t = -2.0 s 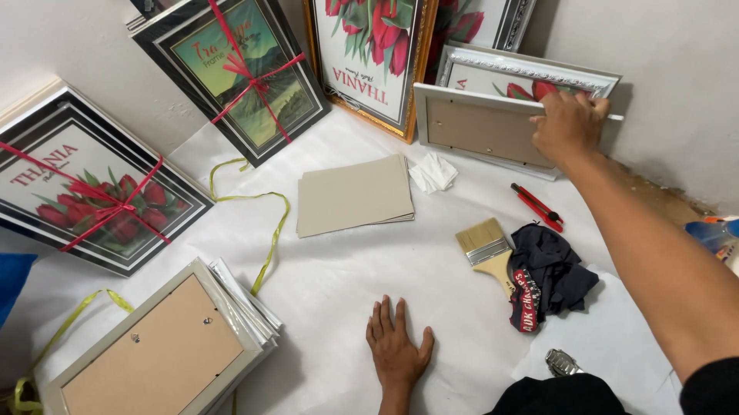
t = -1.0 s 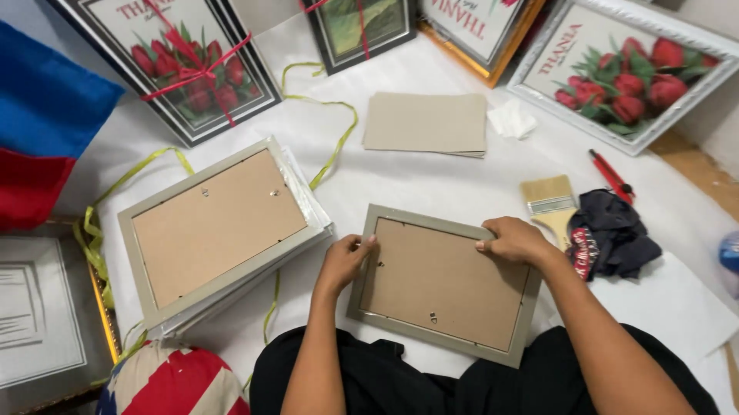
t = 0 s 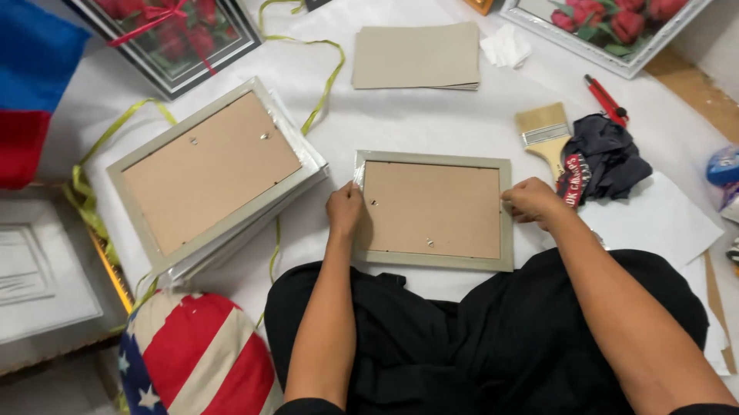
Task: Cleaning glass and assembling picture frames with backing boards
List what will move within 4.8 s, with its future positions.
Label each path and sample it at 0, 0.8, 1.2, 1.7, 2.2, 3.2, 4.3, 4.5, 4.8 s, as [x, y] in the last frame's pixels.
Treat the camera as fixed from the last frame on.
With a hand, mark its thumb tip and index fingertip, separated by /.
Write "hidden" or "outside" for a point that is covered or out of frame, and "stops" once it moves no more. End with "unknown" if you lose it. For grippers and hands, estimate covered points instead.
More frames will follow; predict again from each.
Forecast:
grey picture frame: [433, 210] [438, 197] [438, 194] [445, 204] [448, 212] [441, 189] [456, 185] stops
brown backing board: [432, 210] [431, 195] [432, 194] [435, 189] [435, 190] [431, 191] [423, 186] [423, 176] [430, 159]
left hand: [356, 189]/[359, 189] [367, 200]/[351, 193] [363, 199]/[355, 202] [402, 244]/[393, 226] [395, 244]/[390, 230] [372, 196]/[365, 197] [354, 181]/[352, 176] [356, 174]/[352, 169] [347, 163]/[352, 158]
right hand: [505, 196]/[511, 198] [497, 190]/[509, 178] [503, 191]/[508, 186] [473, 236]/[479, 218] [475, 241]/[477, 223] [498, 204]/[506, 203] [477, 184]/[489, 186] [482, 173]/[485, 175] [494, 157]/[492, 157]

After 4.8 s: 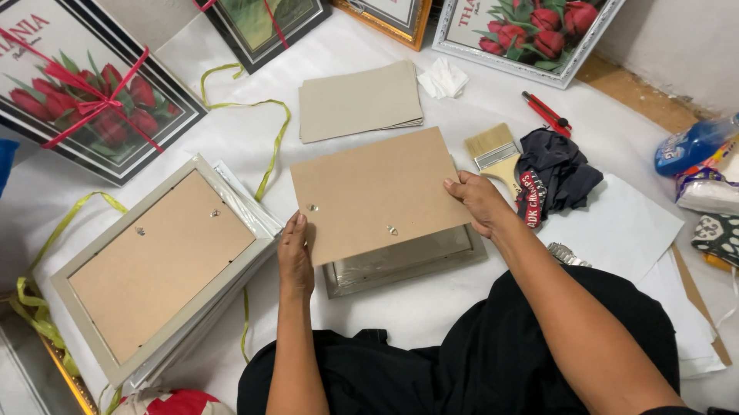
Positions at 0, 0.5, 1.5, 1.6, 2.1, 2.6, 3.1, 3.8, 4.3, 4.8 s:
grey picture frame: [402, 240] [402, 240] [402, 240] [402, 240] [402, 240] [388, 208] [394, 200] stops
brown backing board: [381, 195] [529, 95] [524, 123] [523, 125] [516, 130] stops
clear plastic film: [398, 258] [398, 258] [398, 258] [398, 258] [398, 258] [398, 258] [374, 199] [388, 212] [404, 247] [423, 291]
left hand: [300, 214]/[306, 206] [317, 216]/[316, 215] [328, 226]/[319, 224] [328, 227]/[319, 224] [328, 236]/[310, 230] [332, 234]/[315, 230] [352, 231]/[338, 212] [354, 237]/[351, 231] [371, 264]/[368, 237] [354, 258]/[341, 244]
right hand: [447, 179]/[445, 179] [571, 133]/[570, 138] [562, 150]/[563, 155] [563, 149]/[564, 154] [468, 177]/[482, 161] [447, 194]/[459, 177] [435, 196]/[437, 185] [429, 186]/[447, 166] [463, 251]/[447, 250] [458, 213]/[465, 196]

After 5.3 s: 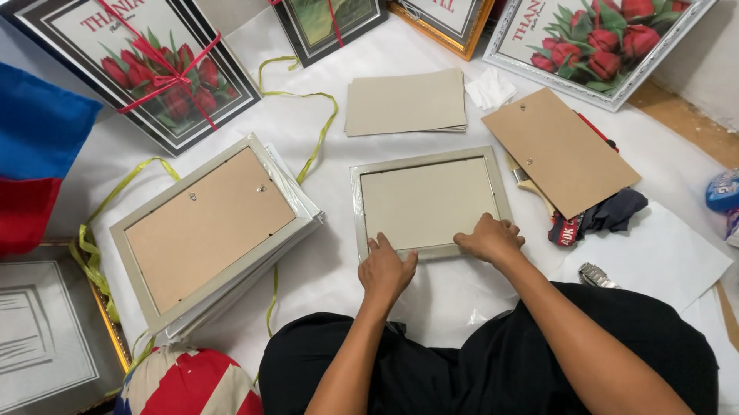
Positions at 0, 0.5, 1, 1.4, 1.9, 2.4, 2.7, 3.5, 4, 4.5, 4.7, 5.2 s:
grey-beige paper sheet: [430, 204] [431, 201] [426, 199] [416, 194] [426, 175] [395, 62] [403, 106] [412, 101] stops
wide wooden paintbrush: [524, 179] [524, 179] [524, 179] [524, 179] [524, 179] [524, 179] [524, 179] [524, 179] [524, 179] [539, 175] [535, 179] [533, 185]
left hand: [414, 254]/[379, 237] [416, 254]/[381, 234] [412, 253]/[377, 229] [388, 243]/[385, 231] [368, 217]/[343, 193] [375, 214]/[345, 194] [378, 210]/[348, 192] [383, 235]/[350, 226] [379, 234]/[349, 233] [350, 252]/[306, 255] [357, 250]/[305, 257] [373, 269]/[304, 253]
right hand: [457, 235]/[485, 223] [453, 240]/[479, 214] [450, 236]/[475, 209] [460, 231]/[462, 204] [488, 183]/[472, 169] [460, 84]/[440, 71] [459, 156]/[438, 129] [533, 216]/[529, 205] [507, 228]/[512, 204] [548, 211]/[564, 187] [550, 206]/[558, 192] [536, 221]/[553, 211]

